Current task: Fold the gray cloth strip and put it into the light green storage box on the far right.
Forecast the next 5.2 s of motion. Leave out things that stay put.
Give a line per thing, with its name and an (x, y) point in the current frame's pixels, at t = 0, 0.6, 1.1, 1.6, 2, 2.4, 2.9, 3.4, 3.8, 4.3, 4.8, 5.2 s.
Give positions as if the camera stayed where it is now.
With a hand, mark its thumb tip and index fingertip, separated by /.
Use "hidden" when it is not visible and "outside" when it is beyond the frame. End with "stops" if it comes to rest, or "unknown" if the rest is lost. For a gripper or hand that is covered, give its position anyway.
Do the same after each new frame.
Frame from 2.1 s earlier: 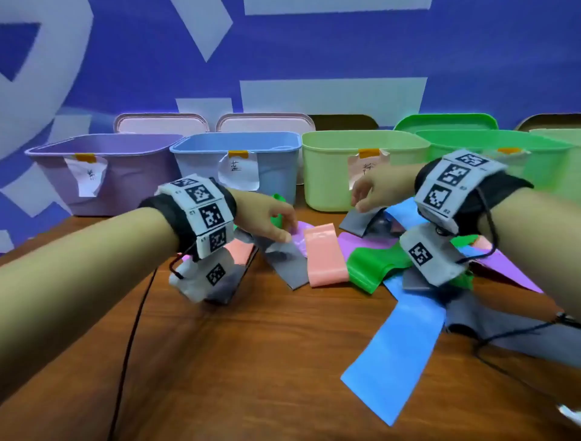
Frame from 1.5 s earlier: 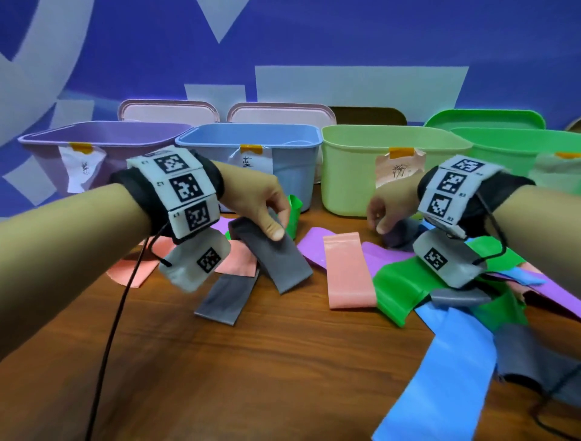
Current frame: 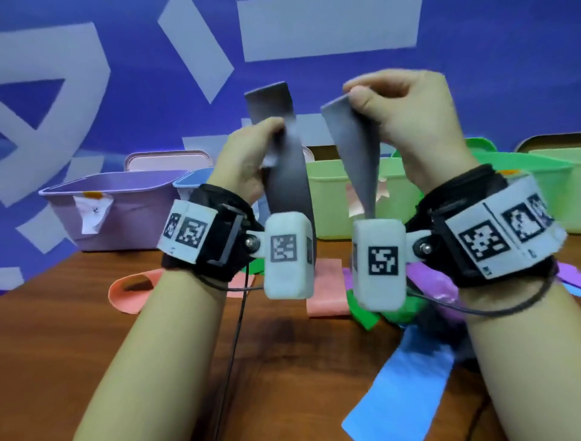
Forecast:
gray cloth strip: (289, 186) (305, 198) (311, 201) (284, 184) (299, 197) (295, 203) (314, 207) (307, 203) (304, 210) (302, 208) (290, 199) (292, 204)
gray cloth strip: (365, 191) (326, 214) (329, 213) (361, 207) (335, 216) (370, 203) (359, 217) (355, 206) (330, 215) (335, 213) (315, 211) (316, 213)
left hand: (283, 125)/(287, 130) (302, 114)/(325, 120) (308, 124)/(332, 128) (250, 82)/(282, 94) (299, 105)/(322, 120) (281, 112)/(291, 136) (322, 123)/(334, 139) (290, 117)/(313, 112) (308, 126)/(331, 119) (324, 117)/(341, 122) (286, 108)/(309, 98) (295, 101)/(322, 106)
right hand: (350, 88)/(343, 84) (321, 115)/(322, 106) (333, 111)/(334, 104) (384, 86)/(387, 77) (348, 105)/(350, 98) (369, 85)/(370, 80) (334, 114)/(359, 94) (338, 105)/(334, 88) (330, 109)/(332, 104) (338, 96)/(347, 96) (309, 99)/(308, 86) (318, 99)/(320, 93)

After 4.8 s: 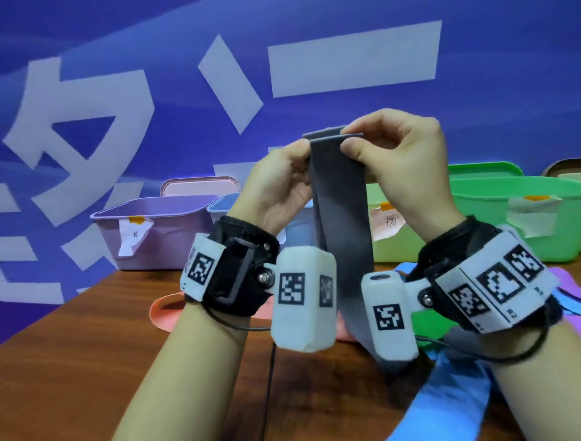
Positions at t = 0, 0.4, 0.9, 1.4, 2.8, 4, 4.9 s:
gray cloth strip: (321, 227) (324, 233) (250, 189) (185, 205) (369, 251) (340, 239) (365, 251)
gray cloth strip: (348, 241) (347, 242) (255, 193) (188, 205) (375, 252) (340, 239) (368, 252)
gray cloth strip: hidden hidden hidden hidden (475, 166) (390, 235) (384, 250)
green cloth strip: (431, 326) (431, 326) (431, 326) (431, 326) (473, 218) (490, 331) (490, 331)
left hand: (318, 147)/(340, 138) (327, 141)/(352, 145) (202, 63)/(223, 76) (171, 103)/(187, 121) (362, 131)/(377, 145) (346, 146)/(359, 151) (371, 156)/(395, 157)
right hand: (341, 140)/(342, 132) (348, 139)/(351, 135) (340, 171)/(336, 169) (353, 264)/(346, 265) (489, 100)/(485, 115) (366, 132)/(368, 154) (377, 145)/(386, 149)

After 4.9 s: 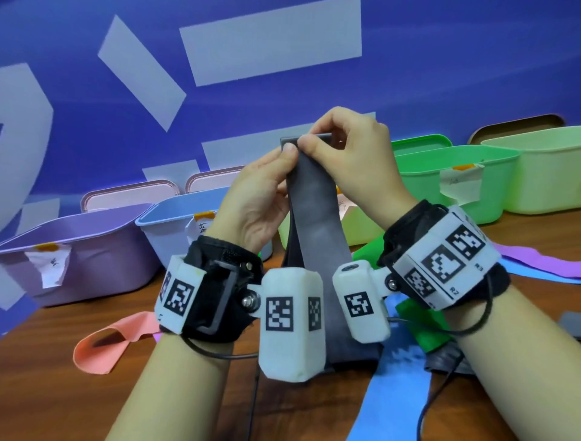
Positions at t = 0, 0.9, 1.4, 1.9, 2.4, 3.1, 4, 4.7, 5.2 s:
gray cloth strip: (304, 250) (302, 228) (326, 238) (310, 242) (304, 249) (305, 238) (308, 251) (307, 242) (319, 187)
gray cloth strip: (307, 250) (302, 228) (326, 238) (310, 242) (304, 249) (305, 238) (308, 251) (307, 242) (319, 187)
gray cloth strip: (322, 246) (302, 228) (326, 238) (312, 242) (306, 249) (305, 238) (308, 251) (307, 242) (319, 187)
gray cloth strip: (454, 362) (454, 362) (518, 382) (456, 281) (397, 248) (313, 223) (316, 242) (306, 243) (318, 186)
green cloth strip: (422, 323) (440, 305) (397, 312) stops
left hand: (296, 147)/(321, 145) (273, 108)/(292, 112) (311, 118)/(338, 116) (286, 123)/(307, 130) (279, 130)/(298, 132) (279, 134)/(310, 134) (300, 153)/(324, 145) (297, 135)/(280, 131) outside
right hand: (299, 135)/(309, 137) (405, 305)/(401, 304) (440, 365)/(433, 336) (411, 212)/(416, 218) (374, 97)/(372, 106) (307, 126)/(301, 97) (308, 148)/(315, 142) (311, 115)/(322, 101) outside

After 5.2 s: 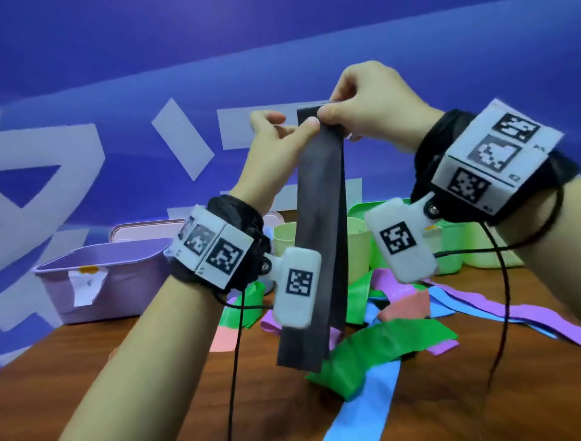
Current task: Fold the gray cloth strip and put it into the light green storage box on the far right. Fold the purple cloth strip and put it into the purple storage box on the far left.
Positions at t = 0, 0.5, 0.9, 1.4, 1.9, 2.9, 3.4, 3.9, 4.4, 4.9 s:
gray cloth strip: (320, 236) (343, 199) (356, 207) (354, 218) (433, 244) (571, 267) (560, 266) (561, 288) stops
gray cloth strip: (320, 236) (343, 199) (356, 207) (354, 218) (433, 244) (571, 267) (560, 266) (561, 288) stops
gray cloth strip: (320, 236) (343, 199) (356, 207) (354, 218) (433, 244) (571, 267) (560, 266) (561, 288) stops
gray cloth strip: (320, 236) (343, 199) (356, 207) (354, 218) (433, 244) (571, 267) (560, 266) (561, 288) stops
purple cloth strip: (513, 311) (513, 311) (513, 311) (513, 311) (513, 311) (513, 311) (513, 311) (523, 313) (558, 296) (487, 227)
left hand: (315, 117)/(289, 119) (378, 213)/(330, 179) (367, 257)/(335, 216) (317, 303)/(310, 267) (349, 282)/(343, 252) (465, 268)/(464, 261) (462, 276)/(466, 270) (502, 305)/(502, 296) (538, 316)/(532, 283) (487, 208)/(500, 222)
right hand: (323, 110)/(335, 117) (353, 92)/(366, 95) (386, 96)/(402, 92) (410, 138)/(416, 137) (492, 189)/(501, 191) outside outside (541, 325)/(548, 316) (568, 297)/(572, 293) (517, 172)/(526, 173)

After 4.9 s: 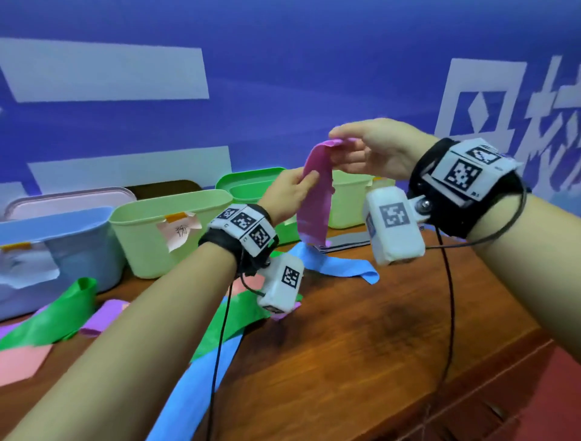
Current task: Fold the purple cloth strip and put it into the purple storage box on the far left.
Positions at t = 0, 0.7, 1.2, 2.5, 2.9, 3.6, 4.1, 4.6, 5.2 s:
purple cloth strip: (316, 191) (192, 199) (86, 263) outside outside (2, 278) (11, 276) outside (22, 282)
left hand: (315, 172)/(325, 185) (175, 133)/(197, 138) (24, 138)/(48, 162) outside outside outside outside outside outside
right hand: (330, 135)/(334, 135) (166, 89)/(181, 101) (51, 131)/(60, 138) outside outside (37, 126)/(28, 126) (43, 159)/(47, 168) (1, 170)/outside (17, 146)/(20, 150)

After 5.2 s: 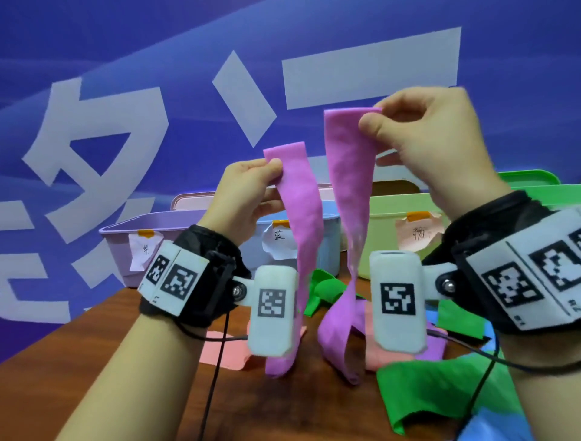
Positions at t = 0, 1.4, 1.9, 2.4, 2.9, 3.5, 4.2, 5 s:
purple cloth strip: (305, 255) (307, 249) (298, 254) (278, 228) (279, 229) (288, 234) (293, 238) (287, 241)
purple cloth strip: (354, 246) (318, 249) (311, 268) (278, 228) (279, 229) (288, 234) (293, 238) (287, 241)
purple cloth strip: (431, 344) (431, 344) (431, 344) (344, 318) (373, 270) (418, 310) (340, 373) (425, 313)
pink cloth strip: (381, 355) (381, 355) (381, 355) (381, 355) (369, 332) outside stops
left hand: (283, 164)/(298, 169) (303, 144)/(322, 154) (277, 115)/(292, 131) (258, 116)/(275, 128) (259, 118)/(276, 128) (277, 127)/(297, 130) (289, 134)/(307, 135) (278, 137)/(293, 149)
right hand: (354, 117)/(365, 118) (315, 138)/(326, 139) (371, 214)/(371, 217) (325, 322)/(354, 312) (335, 260)/(358, 262) (436, 284)/(443, 285) (324, 388)/(346, 359) (354, 212)/(359, 220)

